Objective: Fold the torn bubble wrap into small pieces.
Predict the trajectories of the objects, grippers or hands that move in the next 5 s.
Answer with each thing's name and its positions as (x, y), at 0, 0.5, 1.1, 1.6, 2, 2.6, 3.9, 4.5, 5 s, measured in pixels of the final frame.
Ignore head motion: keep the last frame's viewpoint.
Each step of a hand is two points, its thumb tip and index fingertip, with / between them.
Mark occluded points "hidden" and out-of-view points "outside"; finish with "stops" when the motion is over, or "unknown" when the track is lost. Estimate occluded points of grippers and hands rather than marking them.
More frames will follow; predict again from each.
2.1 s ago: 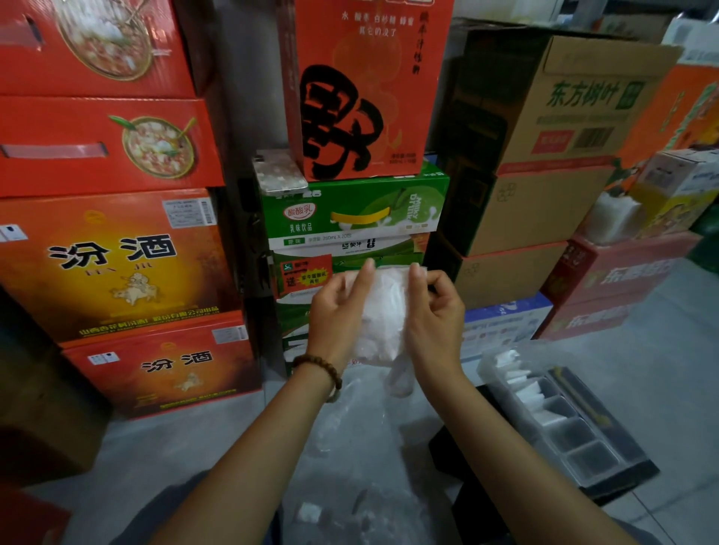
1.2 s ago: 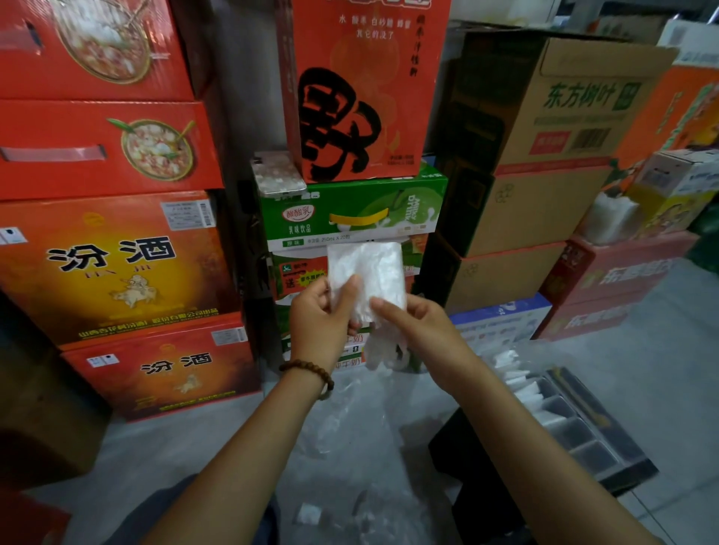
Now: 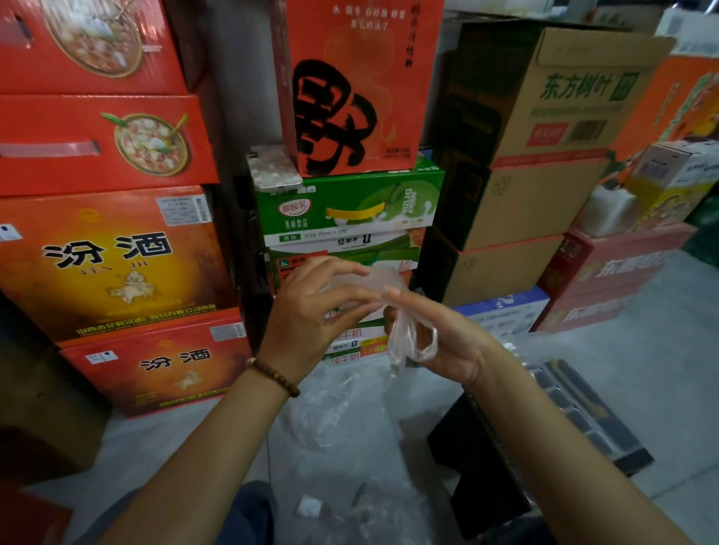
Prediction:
small folded white plastic bag: (376, 290) (368, 321) (366, 322) (353, 315) (351, 309) (356, 312) (343, 299) (350, 301) (370, 299)
left hand: (379, 299)/(376, 290) (368, 289)/(366, 301) (390, 319)/(380, 290) (374, 305)/(359, 292) (374, 279)/(352, 285) (382, 311)/(374, 292) (371, 302)/(360, 294) (360, 299)/(359, 285) (374, 326)/(372, 271)
right hand: (387, 295)/(367, 297) (386, 308)/(392, 275) (379, 296)/(383, 296) (396, 273)/(385, 292) (387, 288)/(372, 294) (382, 301)/(378, 302) (391, 281)/(355, 286) (376, 322)/(358, 294) (387, 312)/(384, 298)

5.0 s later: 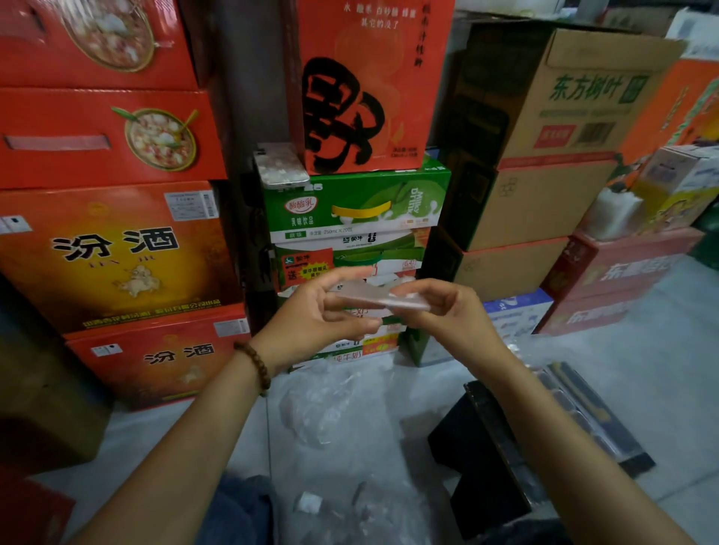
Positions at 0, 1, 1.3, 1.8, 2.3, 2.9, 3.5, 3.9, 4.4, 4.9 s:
small folded white plastic bag: (376, 297) (378, 272) (369, 275) (362, 271) (359, 271) (383, 283) (380, 284) (382, 320) (380, 290) (381, 287)
left hand: (380, 324)/(379, 269) (378, 277)/(388, 285) (371, 271)/(372, 272) (368, 265)/(362, 267) (368, 265)/(362, 267) (367, 261)/(380, 275) (330, 258)/(349, 267) (387, 298)/(392, 302) (370, 280)/(372, 277) (379, 286)/(380, 272)
right hand: (393, 311)/(390, 296) (397, 278)/(391, 290) (388, 280)/(383, 290) (387, 281)/(380, 279) (393, 271)/(393, 272) (401, 264)/(402, 283) (420, 260)/(404, 284) (398, 275)/(392, 293) (397, 284)/(415, 272) (388, 295)/(388, 275)

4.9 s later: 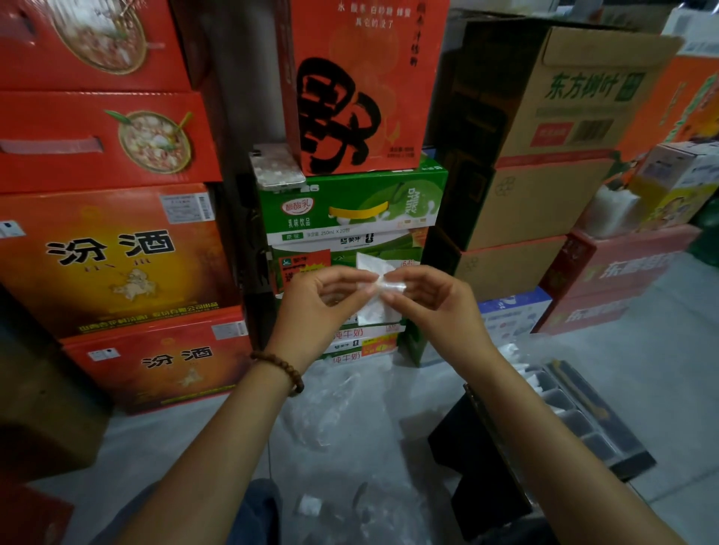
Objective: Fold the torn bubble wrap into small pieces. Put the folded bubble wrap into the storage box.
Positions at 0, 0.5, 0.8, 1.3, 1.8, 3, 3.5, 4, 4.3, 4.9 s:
small folded white plastic bag: (379, 289) (376, 304) (382, 290) (392, 279) (444, 293) (554, 400) (537, 406) (529, 412) (536, 412) (550, 412)
clear plastic bag with handles: (390, 514) (390, 514) (390, 514) (390, 514) (390, 514) (390, 514) (390, 514) (390, 514) (390, 514) (393, 536)
left hand: (376, 288)/(377, 273) (370, 299)/(375, 286) (371, 280)/(370, 285) (377, 268)/(385, 275) (447, 279)/(449, 285) (548, 395)/(547, 397) (539, 401)/(534, 397) (527, 404)/(524, 391) (456, 404)/(454, 398) (391, 505)/(362, 496)
right hand: (385, 296)/(385, 277) (384, 300)/(382, 291) (393, 281)/(385, 286) (401, 282)/(388, 276) (455, 286)/(440, 287) (579, 409)/(580, 399) (560, 410)/(554, 395) (554, 421)/(538, 403) (499, 401)/(490, 391) (420, 508)/outside

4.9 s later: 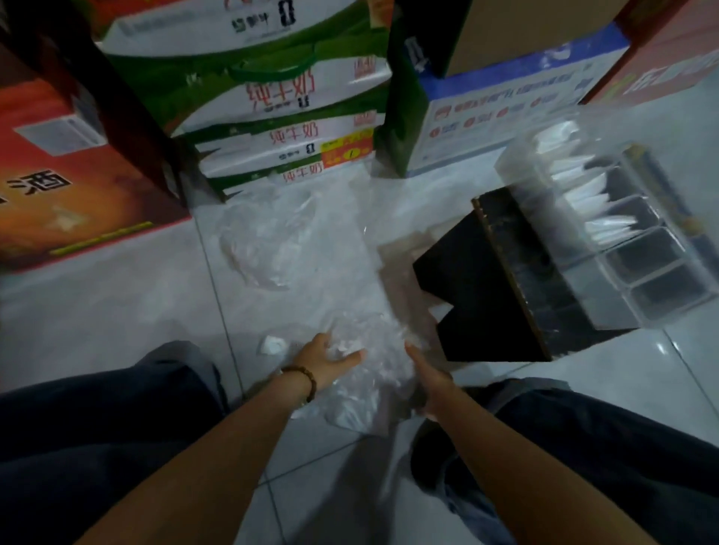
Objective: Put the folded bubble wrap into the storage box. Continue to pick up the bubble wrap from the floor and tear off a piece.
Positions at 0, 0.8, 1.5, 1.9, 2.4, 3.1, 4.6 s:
clear plastic bag with handles: (368, 371) (343, 289) hidden hidden hidden hidden hidden
left hand: (364, 349)/(333, 336) (327, 175)/(324, 183) unknown
right hand: (401, 341)/(418, 365) (352, 250)/(355, 244) outside unknown

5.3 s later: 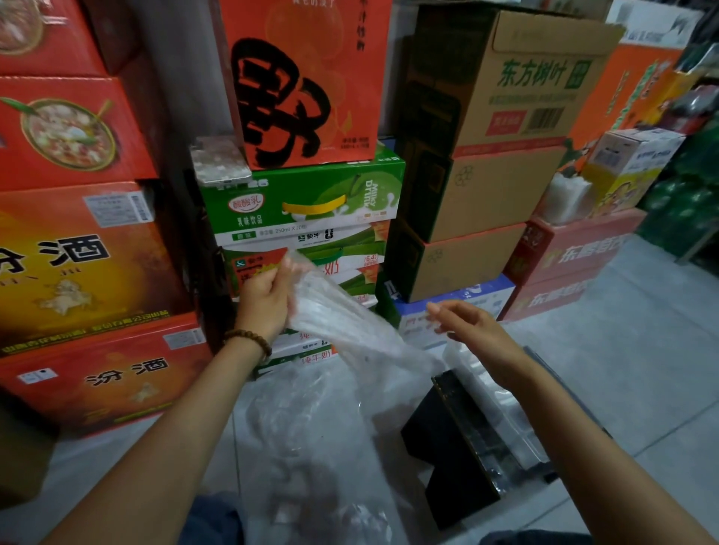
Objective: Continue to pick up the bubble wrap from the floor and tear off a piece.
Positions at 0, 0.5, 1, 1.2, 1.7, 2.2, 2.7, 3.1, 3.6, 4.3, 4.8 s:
clear plastic bag with handles: (351, 323) (375, 353) (369, 331) (363, 339) (362, 325) (384, 340) (359, 359) (364, 356) (372, 351) (377, 347) (395, 338)
left hand: (292, 256)/(303, 289) (347, 270)/(373, 287) (313, 252)/(333, 269) (319, 257)/(329, 284) (316, 258)/(307, 249) (375, 284)/(387, 271) (375, 295)/(377, 308) (371, 298)/(371, 311) (355, 274)/(370, 278) (356, 272)/(371, 278) (381, 304)/(385, 306)
right hand: (430, 309)/(423, 321) (401, 291)/(386, 307) (418, 265)/(410, 300) (412, 263)/(401, 297) (419, 266)/(393, 267) (386, 270)/(363, 270) (377, 280)/(374, 287) (395, 266)/(388, 264) (387, 277)/(390, 261) (389, 271)/(378, 282) (405, 261)/(393, 275)

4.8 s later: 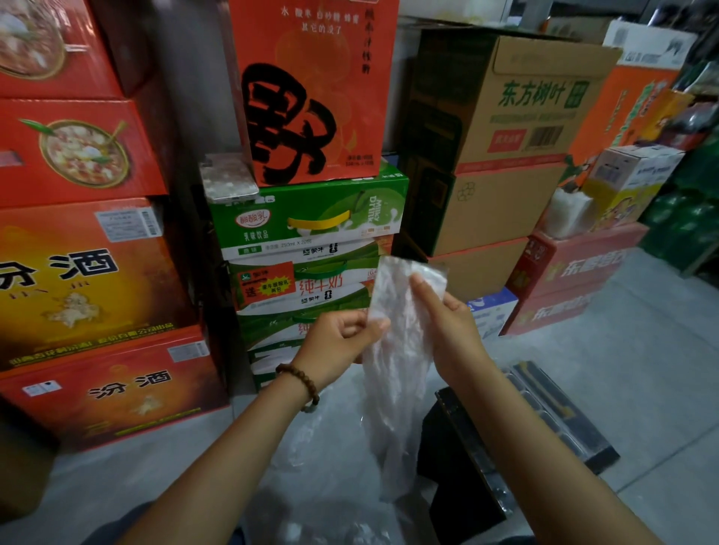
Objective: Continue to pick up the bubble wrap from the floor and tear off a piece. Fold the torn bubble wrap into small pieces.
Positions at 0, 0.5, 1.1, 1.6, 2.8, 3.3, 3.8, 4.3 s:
clear plastic bag with handles: (400, 354) (426, 302) (400, 310) (411, 303) (396, 342) (366, 326) (362, 333) (359, 350)
left hand: (385, 320)/(390, 321) (363, 304)/(372, 347) (373, 292)/(391, 293) (335, 271)/(337, 270) (386, 324)/(386, 342) (342, 291)/(351, 290) (337, 290)/(340, 273) (335, 306)/(339, 300)
right hand: (409, 278)/(397, 291) (471, 248)/(441, 249) (454, 255)/(418, 255) (463, 256)/(431, 256) (428, 280)/(408, 291) (386, 304)/(383, 302) (385, 300)/(385, 284) (379, 314)/(378, 303)

